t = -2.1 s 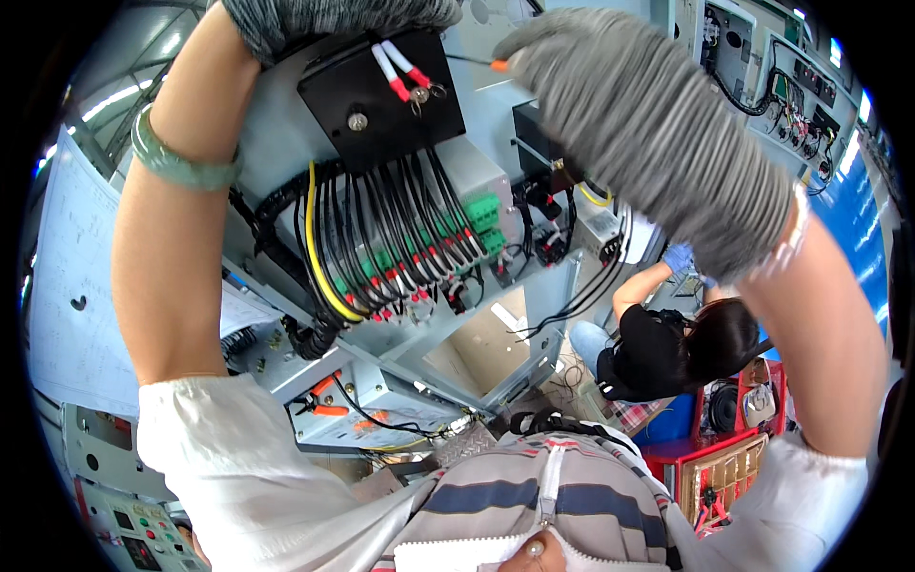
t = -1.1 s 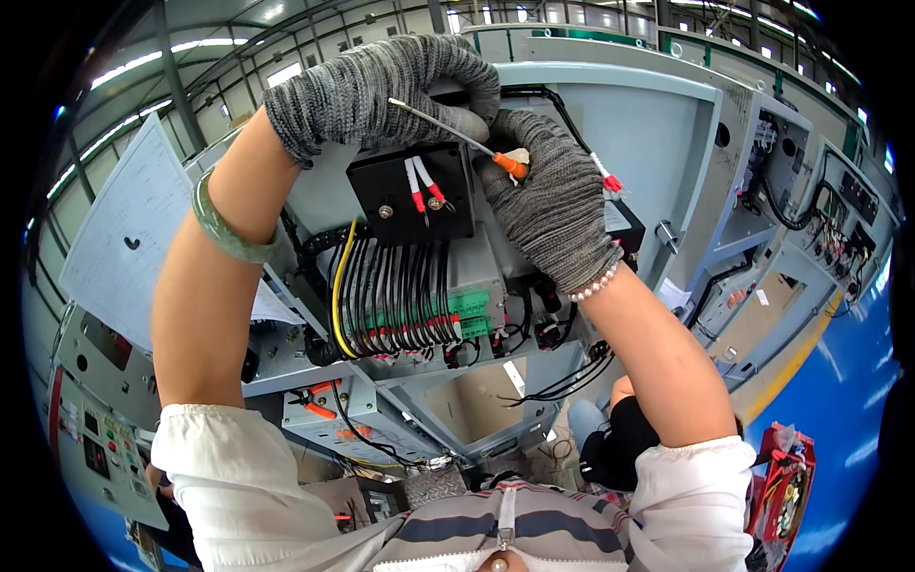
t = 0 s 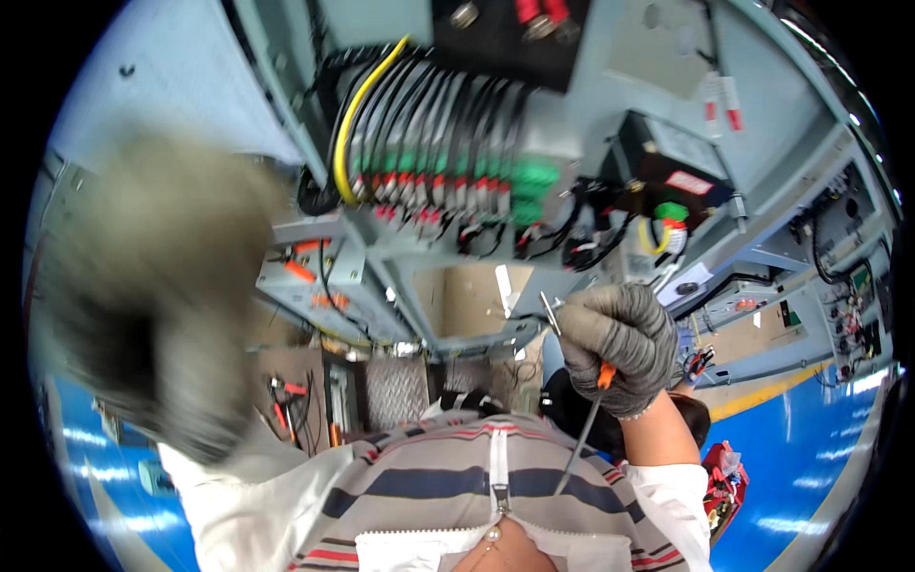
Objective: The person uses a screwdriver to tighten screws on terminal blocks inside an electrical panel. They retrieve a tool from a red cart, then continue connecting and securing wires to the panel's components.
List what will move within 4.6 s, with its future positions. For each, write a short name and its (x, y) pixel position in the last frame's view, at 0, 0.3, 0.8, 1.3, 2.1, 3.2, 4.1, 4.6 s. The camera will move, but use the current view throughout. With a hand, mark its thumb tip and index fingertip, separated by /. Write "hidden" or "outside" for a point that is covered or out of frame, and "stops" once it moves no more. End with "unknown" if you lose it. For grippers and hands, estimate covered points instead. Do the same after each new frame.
orange and green screwdriver: (606, 376) (500, 423) (524, 381) (514, 395) (516, 402) (521, 415) (513, 417) (510, 416)
silver mounting clamp with screw: (550, 313) (449, 381) (435, 384) (413, 398) (397, 396) (418, 412) stops
left hand: (279, 258)/(294, 185) (443, 384)/(468, 358) (444, 395)/(452, 374) (429, 416)/(429, 391) (406, 408)/(416, 385) (428, 422)/(444, 415) stops
right hand: (553, 338)/(550, 317) (480, 400)/(457, 388) (526, 395)/(518, 371) (524, 404)/(525, 391) (524, 401)/(524, 394) (539, 427)/(511, 405) (526, 421)/(511, 409) (524, 417)/(509, 410)

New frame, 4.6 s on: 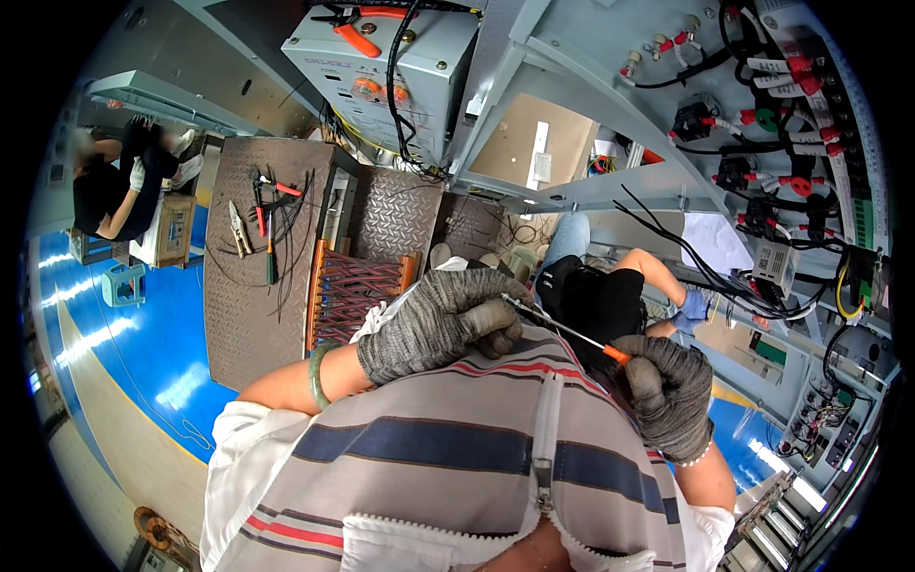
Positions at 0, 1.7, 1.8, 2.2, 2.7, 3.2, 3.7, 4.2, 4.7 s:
orange and green screwdriver: (615, 353) (610, 300) (608, 301) (600, 300) (609, 300) (658, 292) (633, 316) (633, 322) (641, 318)
silver mounting clamp with screw: (509, 299) (382, 98) (375, 83) (372, 36) outside outside stops
silver mounting clamp with screw: hidden outside outside outside (442, 15) (499, 166) (507, 253) (506, 256) (516, 272)
left hand: (507, 307)/(525, 309) (397, 112)/(398, 94) (391, 98)/(390, 80) outside outside (481, 171)/(492, 158) (492, 267)/(511, 232) (504, 274)/(518, 232) (498, 274)/(525, 254)
right hand: (632, 362)/(617, 346) (630, 316)/(598, 297) (624, 316)/(595, 297) (616, 313)/(586, 292) (623, 314)/(593, 293) (671, 325)/(664, 292) (654, 336)/(649, 304) (658, 340)/(642, 312) (654, 339)/(657, 308)

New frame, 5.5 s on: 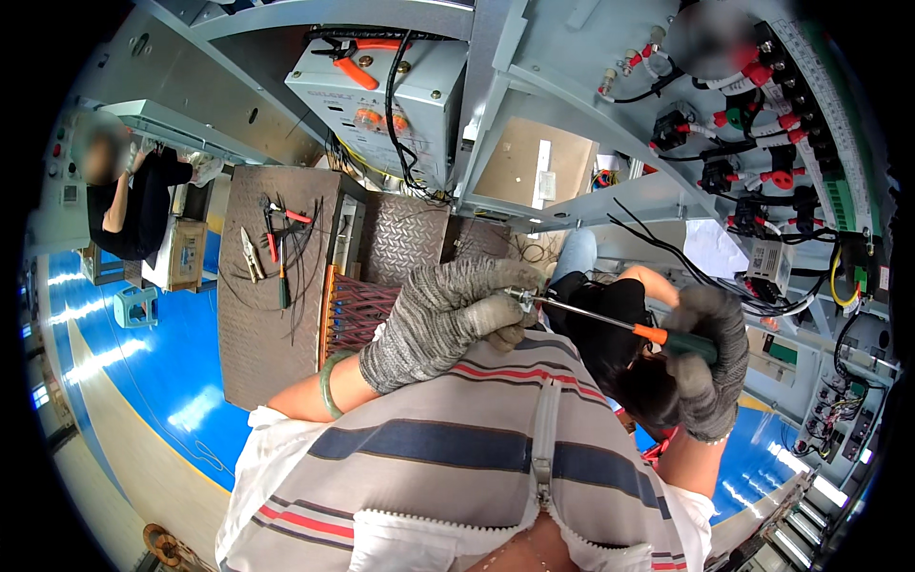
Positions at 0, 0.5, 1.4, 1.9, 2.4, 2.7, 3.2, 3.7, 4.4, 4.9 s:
silver mounting clamp with screw: (522, 297) (527, 298) (534, 292) (604, 316) (644, 334) (804, 284) hidden hidden hidden hidden
left hand: (512, 307)/(532, 279) (521, 310)/(536, 275) (516, 296)/(538, 276) (599, 292)/(598, 329) (652, 305)/(632, 328) (696, 328)/(676, 281) unknown
right hand: (679, 351)/(685, 292) (678, 335)/(679, 302) (712, 340)/(703, 308) (625, 333)/(622, 292) (636, 334)/(650, 305) (802, 348)/(823, 331) unknown

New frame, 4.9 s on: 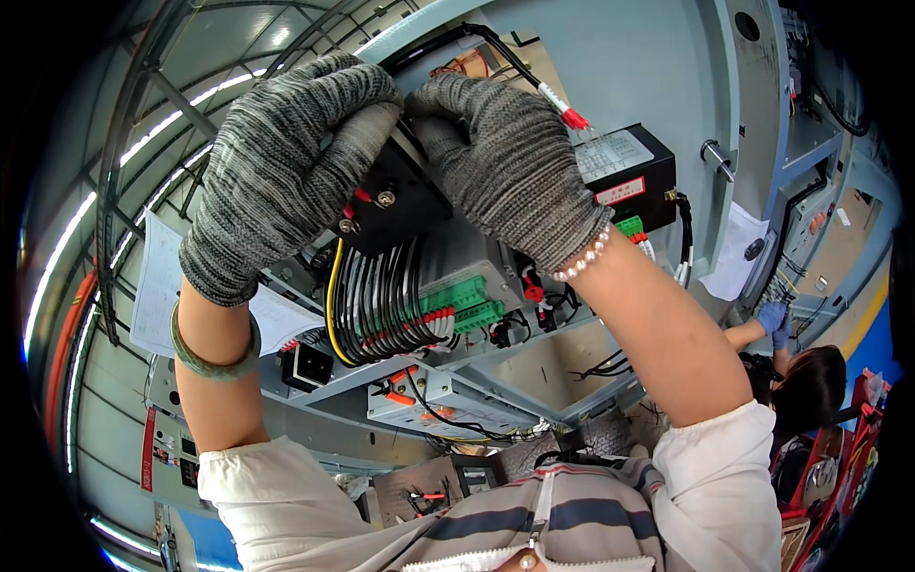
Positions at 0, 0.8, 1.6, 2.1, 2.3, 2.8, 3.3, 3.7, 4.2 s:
orange and green screwdriver: hidden (481, 117) (494, 150) (546, 266) (501, 248) (513, 262) (514, 256) (544, 223) (540, 139)
left hand: (373, 123)/(387, 100) (398, 114)/(408, 88) (407, 109)/(394, 98) (404, 113)/(394, 104) (399, 111)/(389, 113) (401, 115)/(392, 107) (402, 113)/(391, 101) (401, 107)/(395, 102) (398, 108)/(399, 106)
right hand: (418, 127)/(415, 103) (455, 128)/(442, 89) (568, 183)/(520, 140) (535, 130)/(496, 134) (450, 163)/(448, 101) (484, 171)/(457, 124) (489, 159)/(455, 101) (566, 132)/(542, 90) (601, 167)/(585, 92)

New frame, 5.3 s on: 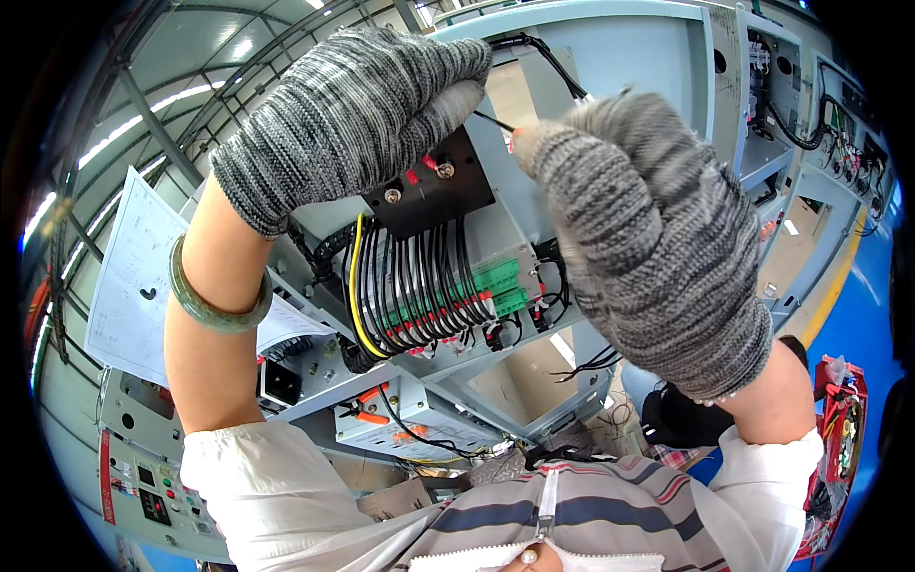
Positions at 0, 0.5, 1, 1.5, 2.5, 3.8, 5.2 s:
orange and green screwdriver: (515, 132) (486, 117) (486, 115) (487, 114) hidden (491, 127) (620, 160)
left hand: (478, 87)/(481, 69) (471, 102)/(474, 74) (470, 99)/(462, 76) (457, 109)/(465, 84) (431, 124)/(469, 64) (466, 102)/(461, 92) (447, 83)/(457, 79)
right hand: (571, 218)/(529, 163) (536, 182)/(502, 106) (517, 195)/(494, 125) (519, 206)/(489, 134) (513, 176)/(471, 127) (539, 199)/(510, 138) (664, 216)/(683, 139)

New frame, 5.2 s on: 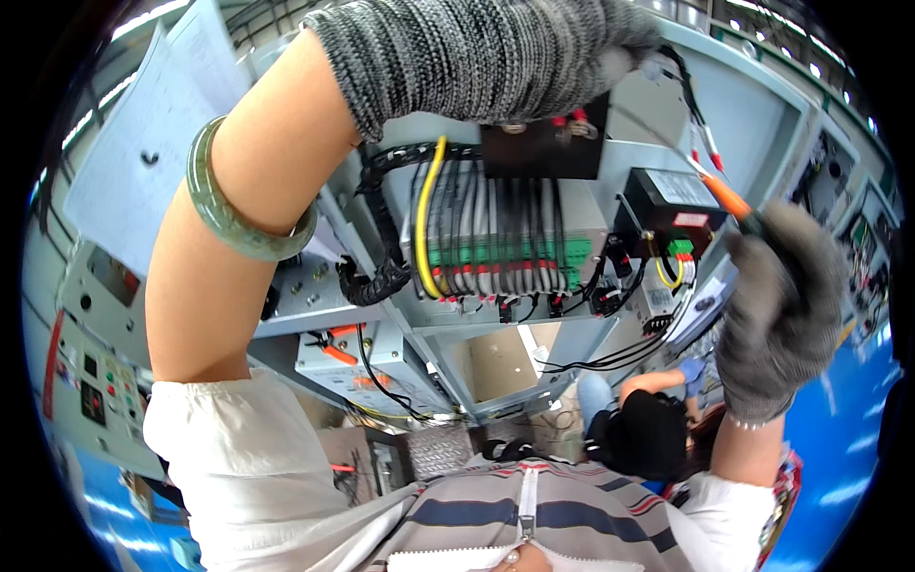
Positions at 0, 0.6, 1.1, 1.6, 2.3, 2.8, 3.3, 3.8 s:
orange and green screwdriver: (725, 196) (603, 378) (544, 411) (538, 399) (472, 365) (486, 385) (568, 101) (523, 104)
brass mounting clamp: hidden (298, 286) hidden hidden (436, 398) (422, 385) (443, 94) (491, 85)
left hand: (611, 54)/(613, 54) (288, 308)/(283, 295) (310, 265)/(309, 255) (326, 276)/(322, 269) (442, 394)/(447, 387) (437, 396)/(431, 367) (412, 125)/(413, 97) (467, 103)/(460, 82)
right hand: (743, 257)/(779, 205) (615, 401)/(595, 371) (561, 420)/(547, 409) (555, 411)/(538, 395) (463, 384)/(470, 377) (486, 411)/(480, 395) (570, 156)/(520, 47) (599, 145)/(485, 82)

